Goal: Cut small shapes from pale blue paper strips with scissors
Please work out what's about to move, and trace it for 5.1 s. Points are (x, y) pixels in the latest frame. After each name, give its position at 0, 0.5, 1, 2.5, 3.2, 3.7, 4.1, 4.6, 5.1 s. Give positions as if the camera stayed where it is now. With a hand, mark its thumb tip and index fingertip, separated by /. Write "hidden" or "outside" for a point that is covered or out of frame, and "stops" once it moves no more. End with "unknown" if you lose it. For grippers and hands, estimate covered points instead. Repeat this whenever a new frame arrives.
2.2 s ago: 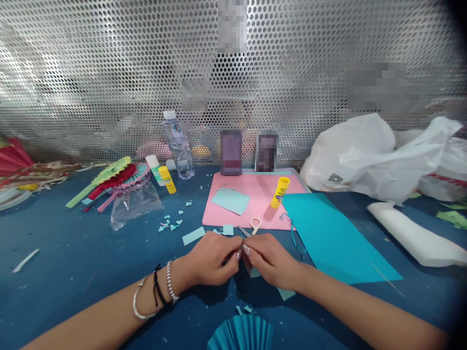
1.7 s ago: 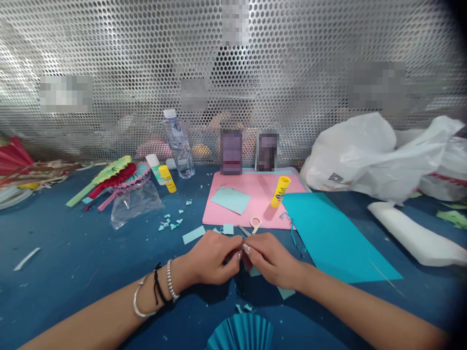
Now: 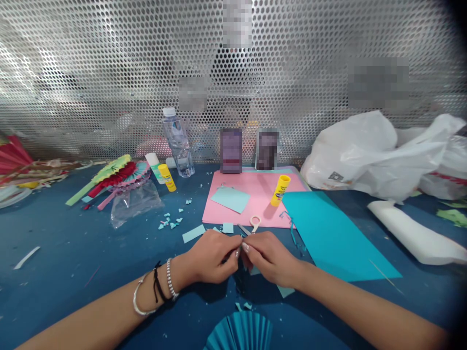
small pale blue paper piece: hidden hidden (241, 241) hidden (241, 241) (240, 238) (240, 240) (238, 231) (243, 244)
left hand: (237, 253)/(234, 259) (238, 250)/(235, 255) (236, 247)/(233, 254) (238, 245)/(234, 255) (237, 246)/(234, 254) (234, 241)/(232, 250) (235, 245)/(233, 251) (234, 239)/(230, 249) (239, 256)/(233, 258)
right hand: (244, 247)/(250, 266) (244, 245)/(250, 262) (247, 243)/(250, 260) (244, 252)/(249, 258) (246, 243)/(249, 255) (246, 241)/(252, 257) (245, 242)/(249, 255) (247, 239)/(248, 250) (245, 246)/(251, 253)

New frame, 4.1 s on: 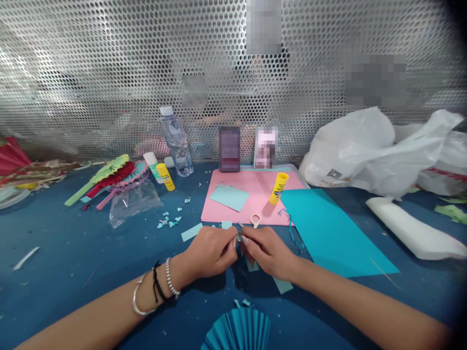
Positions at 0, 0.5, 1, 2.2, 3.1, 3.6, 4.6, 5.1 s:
small pale blue paper piece: (239, 237) (237, 229) (241, 242) (241, 241) (241, 236) (239, 235) (243, 225) (235, 222)
left hand: (234, 242)/(232, 249) (232, 236)/(229, 246) (238, 253)/(231, 255) (236, 249)/(233, 257) (238, 239)/(232, 251) (235, 237)/(235, 244) (241, 223)/(241, 226) (235, 215)/(232, 224)
right hand: (243, 240)/(247, 252) (245, 236)/(247, 247) (243, 243)/(249, 251) (245, 244)/(248, 256) (243, 244)/(250, 252) (244, 242)/(248, 251) (247, 232)/(249, 240) (247, 231)/(242, 224)

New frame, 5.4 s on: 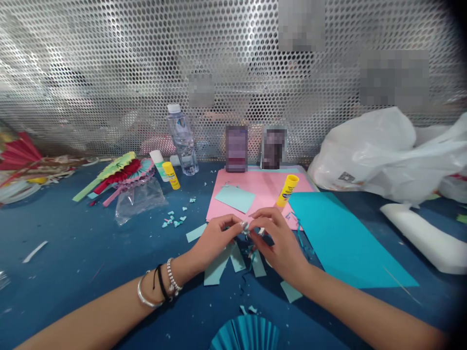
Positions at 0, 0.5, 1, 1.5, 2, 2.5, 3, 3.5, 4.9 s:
right hand: (255, 231)/(249, 229) (255, 227)/(256, 225) (256, 229)/(253, 224) (258, 231)/(250, 221) (259, 234)/(248, 222) (259, 234)/(244, 219) (259, 232)/(249, 212) (259, 230)/(251, 214) (252, 233)/(241, 221)

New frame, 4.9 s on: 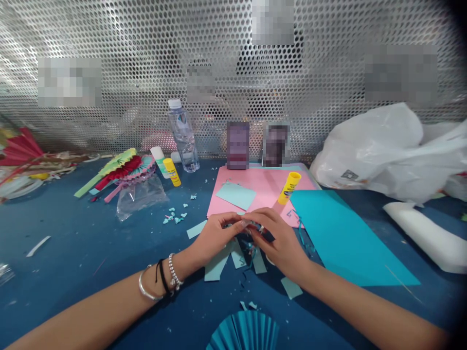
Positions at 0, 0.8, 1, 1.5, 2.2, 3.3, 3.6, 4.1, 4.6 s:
left hand: (248, 222)/(249, 227) (249, 226)/(250, 228) (249, 225)/(251, 227) (251, 228)/(254, 228) (250, 225)/(253, 228) (248, 224)/(251, 227) (248, 226)/(251, 229) (248, 224)/(250, 225) (249, 231)/(245, 212)
right hand: (253, 230)/(243, 218) (255, 227)/(243, 217) (258, 229)/(247, 214) (263, 229)/(250, 215) (263, 228)/(250, 215) (262, 227)/(253, 217) (262, 226)/(253, 217) (263, 227)/(253, 218) (264, 233)/(253, 225)

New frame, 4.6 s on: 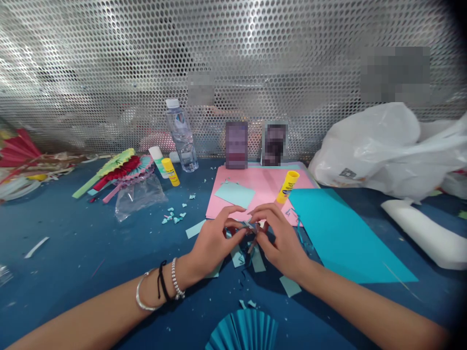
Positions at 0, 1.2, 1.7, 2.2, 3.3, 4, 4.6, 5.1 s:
left hand: (247, 230)/(244, 211) (247, 231)/(246, 214) (248, 233)/(247, 215) (246, 232)/(248, 215) (245, 221)/(243, 200) (247, 222)/(245, 207) (246, 221)/(247, 227) (245, 222)/(248, 228)
right hand: (262, 232)/(251, 224) (261, 234)/(251, 229) (261, 234)/(251, 229) (260, 234)/(251, 229) (256, 226)/(250, 220) (257, 224)/(252, 221) (306, 153)/(311, 142) (261, 143)/(289, 126)

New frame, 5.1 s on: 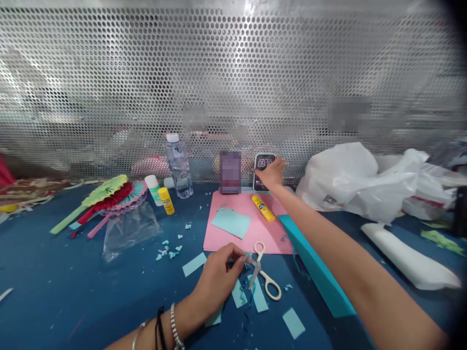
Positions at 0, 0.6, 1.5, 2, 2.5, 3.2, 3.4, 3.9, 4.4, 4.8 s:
small pale blue paper piece: (247, 258) (248, 259) (251, 262) (252, 263) (250, 263) (247, 256) (256, 263) stops
yellow glue stick: (263, 208) (263, 208) (263, 208) (263, 208) (254, 209) (270, 210) stops
left hand: (247, 256)/(249, 261) (248, 257)/(250, 263) (249, 262)/(251, 266) (249, 262)/(251, 265) (249, 264)/(251, 267) (248, 258)/(250, 260) (252, 261)/(255, 264) (258, 269)/(261, 280) (257, 270)/(263, 266) (255, 267)/(261, 266)
right hand: (254, 170)/(277, 157) (252, 169)/(277, 157) (254, 166)/(276, 155) (257, 165)/(277, 155) (255, 213)/(257, 205) (272, 225)/(282, 214) (270, 270)/(267, 256) (267, 264)/(262, 264) stops

